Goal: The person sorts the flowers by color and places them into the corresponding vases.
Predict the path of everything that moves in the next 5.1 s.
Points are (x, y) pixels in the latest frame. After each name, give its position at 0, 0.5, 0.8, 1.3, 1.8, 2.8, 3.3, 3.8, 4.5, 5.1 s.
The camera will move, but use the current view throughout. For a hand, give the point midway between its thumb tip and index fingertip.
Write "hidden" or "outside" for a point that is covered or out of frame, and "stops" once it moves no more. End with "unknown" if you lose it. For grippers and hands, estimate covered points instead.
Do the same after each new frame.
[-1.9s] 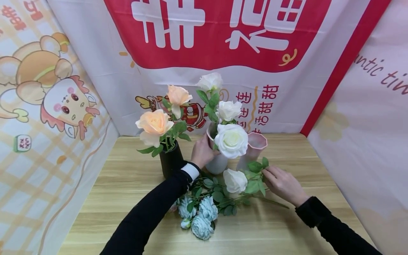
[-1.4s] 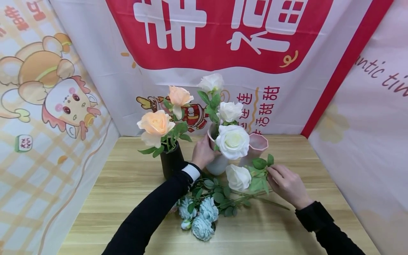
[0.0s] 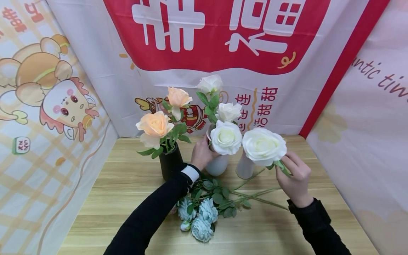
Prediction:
white rose with leafy stem: (273, 156) (298, 131) (310, 126) (300, 125) (272, 127) (245, 136) stops
left hand: (214, 140) (214, 140) (214, 140) (213, 140) (214, 141) (216, 142) (216, 143) (216, 143) (217, 143) (214, 152)
right hand: (274, 156) (272, 142) (276, 133) (265, 123) (245, 124) (229, 133) (223, 134) (225, 135) (234, 170) (251, 196)

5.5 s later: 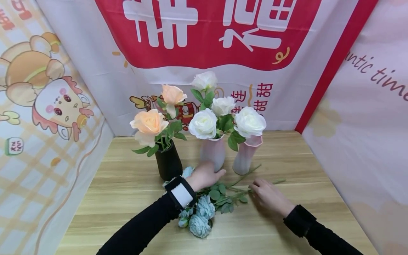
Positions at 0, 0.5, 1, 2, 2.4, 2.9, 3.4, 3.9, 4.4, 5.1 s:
blue peony stem: (219, 203) (219, 203) (219, 203) (222, 203) (222, 204) (225, 205) (238, 205) (250, 204) (264, 190) hidden
left hand: (217, 173) (238, 159) unknown
right hand: (248, 190) (247, 191) (245, 192) (246, 192) (247, 192) (249, 195) (259, 189) (263, 178) (271, 172) unknown

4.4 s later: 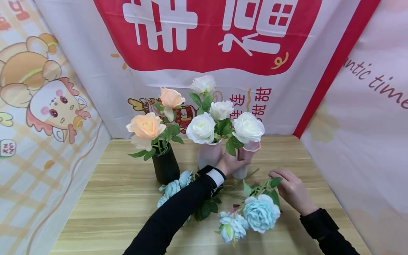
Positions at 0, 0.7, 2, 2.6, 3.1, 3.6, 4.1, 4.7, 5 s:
blue peony stem: (263, 196) hidden (343, 123) (348, 126) (338, 123) (284, 116) (266, 120) (258, 111) (258, 111)

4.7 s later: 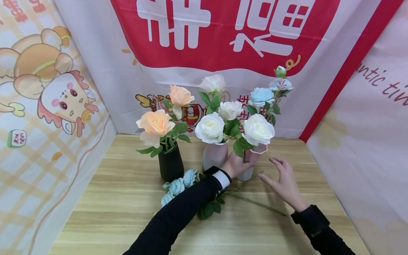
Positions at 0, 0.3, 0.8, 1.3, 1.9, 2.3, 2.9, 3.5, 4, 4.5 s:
blue peony stem: (191, 178) (191, 178) (191, 178) (192, 178) (199, 179) (229, 189) (235, 190) (244, 189) (259, 189) (269, 188)
right hand: (261, 168) (255, 185) (238, 197) (232, 196) (241, 196) (253, 190) (262, 187) (272, 184) (280, 176) (283, 170)

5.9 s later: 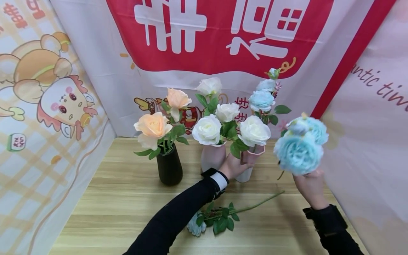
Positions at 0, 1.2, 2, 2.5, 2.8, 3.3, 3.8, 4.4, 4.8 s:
blue peony stem: (302, 151) (364, 122) (331, 113) (285, 113) (284, 117) stops
right hand: (291, 168) (311, 130) (284, 134) (261, 141) (259, 146) (261, 163) (252, 192) (243, 204) (246, 206)

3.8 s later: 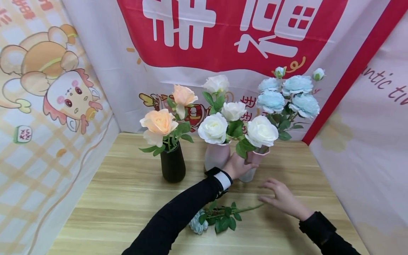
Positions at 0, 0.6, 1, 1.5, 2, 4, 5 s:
blue peony stem: (226, 213) (226, 213) (227, 213) (232, 216) (239, 211) (336, 163) hidden
right hand: (255, 192) (246, 205) (249, 206) (256, 203) (261, 193) (290, 160) unknown

